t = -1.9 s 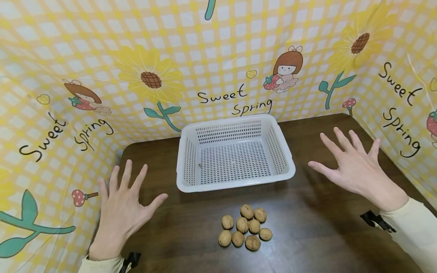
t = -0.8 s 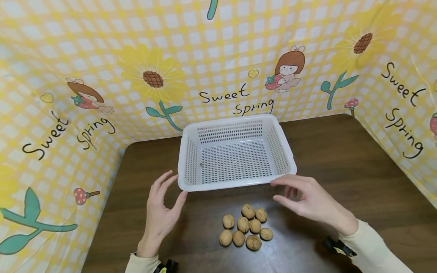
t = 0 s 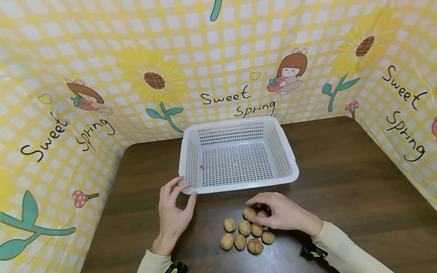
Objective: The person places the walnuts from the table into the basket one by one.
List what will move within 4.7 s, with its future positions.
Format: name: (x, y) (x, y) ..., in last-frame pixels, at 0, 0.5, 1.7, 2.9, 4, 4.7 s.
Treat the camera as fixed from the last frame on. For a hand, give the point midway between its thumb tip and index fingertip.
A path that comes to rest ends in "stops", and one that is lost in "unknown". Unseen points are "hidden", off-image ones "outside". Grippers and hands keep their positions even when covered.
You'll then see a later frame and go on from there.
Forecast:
light brown walnut: (249, 214) (249, 215) (249, 211) (243, 162) (238, 134) (238, 147)
right hand: (241, 211) (239, 213) (239, 211) (235, 164) (228, 134) (228, 148)

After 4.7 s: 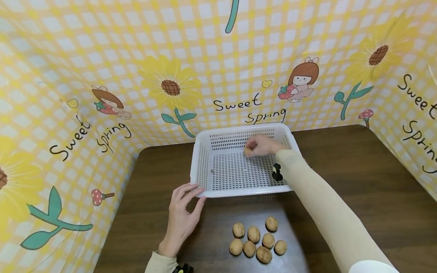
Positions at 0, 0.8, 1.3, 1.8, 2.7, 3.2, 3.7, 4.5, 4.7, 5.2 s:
light brown walnut: (272, 224) (272, 224) (272, 224) (272, 224) (272, 224) (272, 224) (271, 222) (271, 216) (270, 209) (269, 182)
right hand: (238, 153) (237, 144) (238, 150) (240, 182) (259, 220) (260, 219) (261, 221) (261, 216) (260, 210) (259, 182)

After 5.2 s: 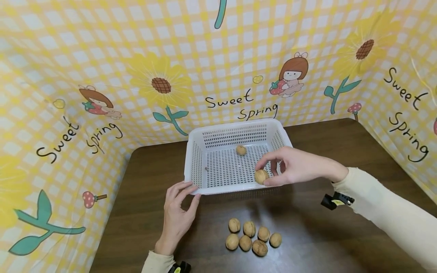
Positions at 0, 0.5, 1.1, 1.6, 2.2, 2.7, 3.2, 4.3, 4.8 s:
light brown walnut: (262, 177) (249, 145) (243, 134) (248, 141) (247, 149) stops
right hand: (252, 177) (241, 145) (234, 134) (240, 142) (239, 149) (238, 150) (237, 136) (235, 200) (239, 226)

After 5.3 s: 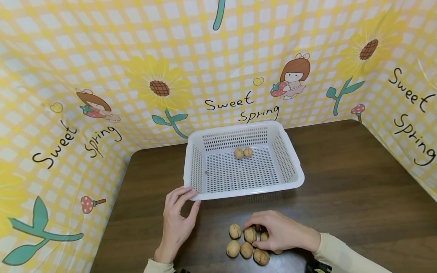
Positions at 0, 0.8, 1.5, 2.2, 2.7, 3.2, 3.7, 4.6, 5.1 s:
light brown walnut: (250, 234) (250, 226) (249, 206) (246, 161) (240, 145) (238, 142) (238, 141) (230, 152) (231, 156)
right hand: (240, 235) (240, 227) (240, 207) (237, 161) (232, 146) (228, 141) (228, 140) (221, 151) (221, 157)

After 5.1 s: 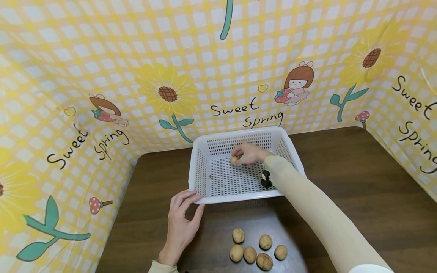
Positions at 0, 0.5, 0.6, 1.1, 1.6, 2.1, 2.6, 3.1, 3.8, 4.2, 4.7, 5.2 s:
darker brown walnut: (264, 262) (264, 262) (264, 262) (264, 262) (264, 262) (264, 262) (264, 262) (264, 262) (264, 260) (264, 261) (263, 251) (265, 234)
right hand: (226, 161) (222, 147) (220, 145) (221, 156) (230, 183) (244, 221) (249, 246) (252, 256) (250, 263) (252, 262) (251, 251) (254, 235)

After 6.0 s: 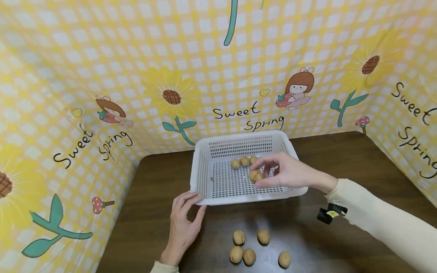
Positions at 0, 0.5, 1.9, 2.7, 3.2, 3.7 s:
darker brown walnut: (256, 177) (248, 150) (244, 169) stops
right hand: (246, 178) (239, 151) (235, 171) (240, 158) (248, 172) (258, 226)

